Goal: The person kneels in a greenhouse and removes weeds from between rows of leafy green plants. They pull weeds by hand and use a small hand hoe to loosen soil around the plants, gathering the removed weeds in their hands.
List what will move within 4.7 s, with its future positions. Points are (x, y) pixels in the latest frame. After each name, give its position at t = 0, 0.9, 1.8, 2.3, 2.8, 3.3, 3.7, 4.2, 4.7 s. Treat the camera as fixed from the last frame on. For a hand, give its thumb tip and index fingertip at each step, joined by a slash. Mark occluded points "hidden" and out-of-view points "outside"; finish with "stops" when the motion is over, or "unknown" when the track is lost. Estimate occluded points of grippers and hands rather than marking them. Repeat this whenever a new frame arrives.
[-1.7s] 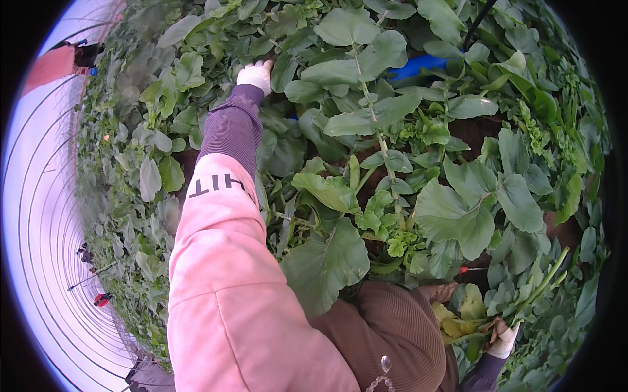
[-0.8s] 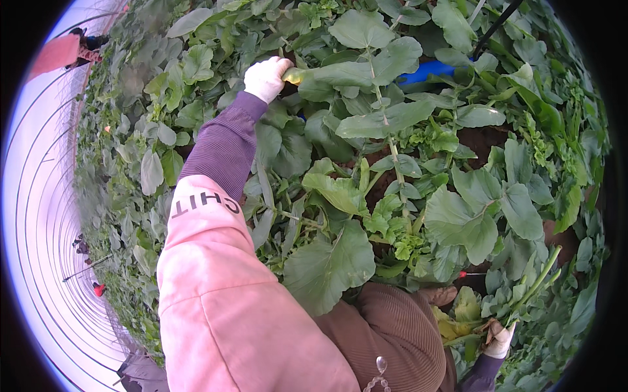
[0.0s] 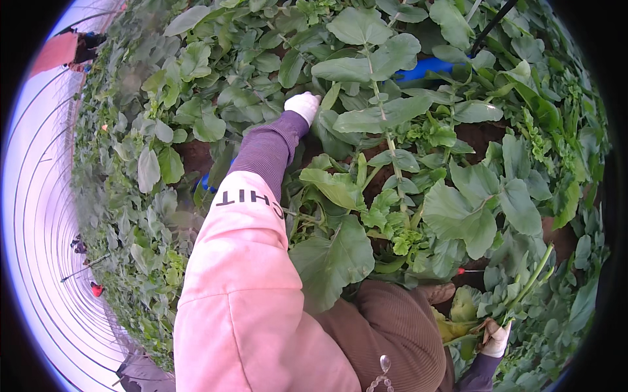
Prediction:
large bunch of green and yellow leaves: (486, 314) (483, 316) (483, 316) (484, 318) (530, 296) (526, 306) (517, 341) (510, 339) (500, 340)
yellow-edged green leaf: (329, 98) (296, 60) (309, 38) (263, 74) (497, 195) hidden hidden hidden hidden
left hand: (318, 107)/(314, 105) (303, 70)/(292, 56) (313, 47)/(303, 39) (259, 68)/(257, 63) (464, 221)/(471, 193) (420, 194)/(442, 185) (293, 94)/(294, 84) (315, 71)/(308, 66) (330, 93)/(323, 87)
right hand: (494, 323)/(501, 304) (494, 323)/(500, 307) (492, 325)/(499, 307) (492, 324)/(500, 306) (530, 311)/(538, 297) (526, 321)/(547, 302) (522, 362)/(538, 347) (514, 356)/(529, 335) (510, 352)/(521, 334)

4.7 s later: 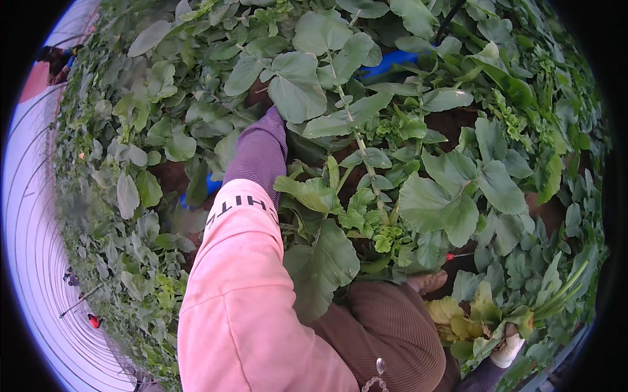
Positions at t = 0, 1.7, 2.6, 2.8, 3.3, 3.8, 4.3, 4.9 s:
large bunch of green and yellow leaves: (500, 318) (510, 309) (527, 321) (523, 323) (514, 323) (516, 317) (509, 327) (505, 320)
shriveled brown leaf: hidden hidden hidden hidden hidden (288, 162) (452, 236) (452, 236)
left hand: (298, 97)/(290, 92) (312, 197)/(313, 160) (199, 132)/(199, 128) (199, 121)/(200, 119) (202, 129)/(203, 123) (238, 205)/(250, 189) (225, 114)/(227, 111) (224, 102)/(227, 92)
right hand: (512, 329)/(521, 309) (501, 324)/(523, 298) (533, 342)/(538, 327) (527, 344)/(534, 329) (516, 342)/(527, 323) (514, 336)/(522, 321) (500, 342)/(515, 327) (495, 340)/(508, 326)

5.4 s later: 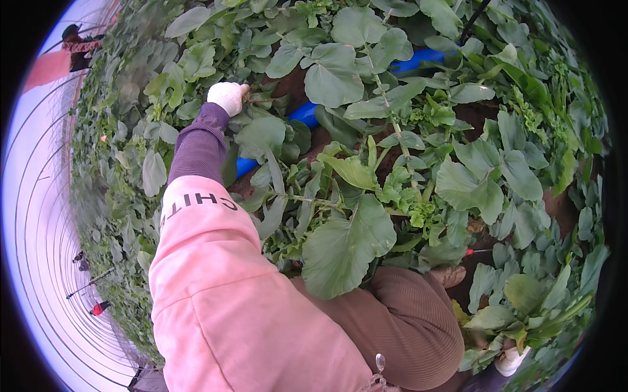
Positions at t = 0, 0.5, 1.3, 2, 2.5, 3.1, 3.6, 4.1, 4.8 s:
large bunch of green and yellow leaves: (516, 319) (510, 323) (520, 313) (542, 315) (515, 294) (505, 288) (504, 287) (503, 285) (503, 276)
left hand: (240, 98)/(244, 94) (261, 75)/(256, 82) (327, 128)/(327, 117) (522, 135)/(524, 111) (331, 100)/(319, 96) (403, 69)/(395, 60) (341, 39)/(336, 34) (340, 31)/(334, 16) (342, 44)/(339, 29)
right hand: (508, 340)/(518, 328) (504, 342)/(514, 328) (513, 329)/(525, 317) (547, 326)/(562, 315) (526, 308)/(534, 298) (521, 297)/(520, 283) (522, 293)/(519, 279) (516, 279)/(513, 271) (507, 280)/(515, 266)

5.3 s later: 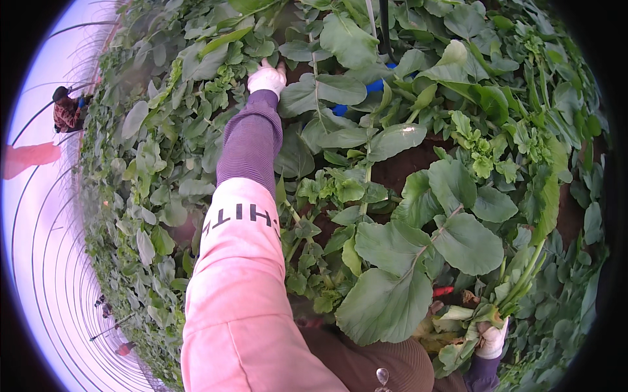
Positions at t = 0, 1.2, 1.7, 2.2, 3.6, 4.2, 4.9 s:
large bunch of green and yellow leaves: (481, 317) (476, 316) (475, 315) (475, 316) hidden outside hidden
shriveled brown leaf: hidden hidden hidden hidden (426, 273) (445, 235) hidden
left hand: (279, 66)/(262, 62) (270, 88)/(264, 83) (287, 116)/(282, 105) (293, 93)/(297, 76) (406, 309)/(419, 291) (445, 299)/(462, 279) outside

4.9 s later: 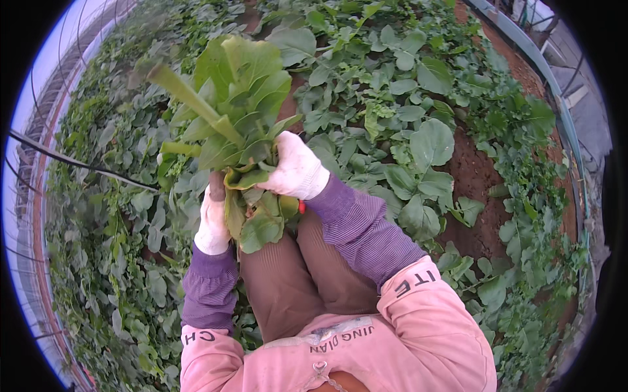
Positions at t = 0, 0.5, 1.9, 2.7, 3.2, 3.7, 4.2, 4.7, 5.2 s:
large bunch of green and yellow leaves: (235, 142) (269, 102) hidden hidden hidden hidden hidden hidden hidden
small bunch of green and dried leaves: hidden hidden hidden hidden hidden hidden hidden (312, 172) (286, 150)
left hand: (212, 178)/(240, 158) (218, 168)/(230, 144) (187, 244)/(189, 231) (288, 257)/(290, 243) (283, 245)/(291, 234) (279, 243)/(288, 233) (277, 244)/(283, 235) (276, 251)/(284, 237) (278, 176)/(240, 132)
right hand: (247, 183)/(244, 147) (247, 164)/(259, 124) (314, 188)/(310, 183) (298, 170)/(298, 167) (243, 198)/(243, 191) (234, 204)/(231, 192) (268, 143)/(268, 134) (302, 157)/(295, 151) (301, 144)/(282, 135)

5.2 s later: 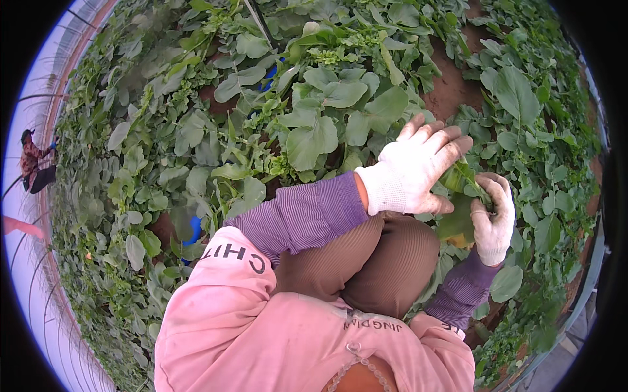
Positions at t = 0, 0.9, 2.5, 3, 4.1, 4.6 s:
small bunch of green and dried leaves: (465, 194) (436, 169) (427, 151) (413, 155) (414, 163) (407, 164)
left hand: (442, 207)/(466, 143) (305, 108)/(313, 100) (318, 95)/(324, 91) (312, 86)/(307, 83) (253, 71)/(254, 71) (265, 107)/(264, 107)
right hand: (480, 207)/(477, 182) (436, 155)/(439, 141) (422, 149)/(429, 144) (408, 155)/(412, 148) (410, 159)/(410, 150) (405, 164)/(403, 154)

